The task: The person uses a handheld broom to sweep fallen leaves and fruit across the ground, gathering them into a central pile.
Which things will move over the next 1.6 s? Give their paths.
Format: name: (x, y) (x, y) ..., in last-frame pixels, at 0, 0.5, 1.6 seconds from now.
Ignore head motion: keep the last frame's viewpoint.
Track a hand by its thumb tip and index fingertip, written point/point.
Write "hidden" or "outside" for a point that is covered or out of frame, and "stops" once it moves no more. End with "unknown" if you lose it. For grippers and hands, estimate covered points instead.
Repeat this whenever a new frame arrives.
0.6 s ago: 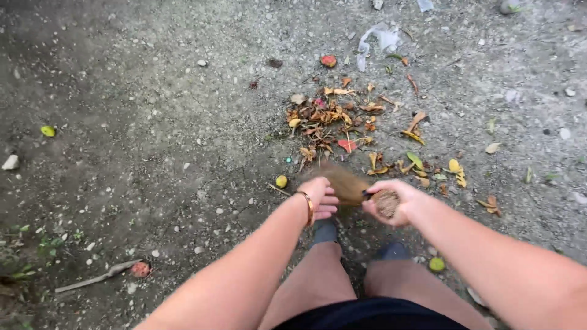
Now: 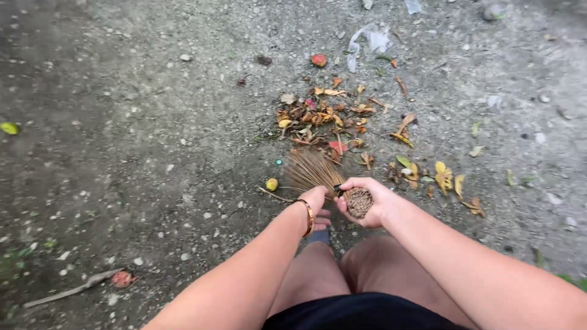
brown stick broom: (330, 182) (355, 191) (385, 197)
left hand: (328, 190)/(324, 199) (306, 198)/(307, 206) (319, 195)/(316, 204)
right hand: (344, 187)/(342, 196) (344, 207)/(347, 211) (371, 197)/(372, 201)

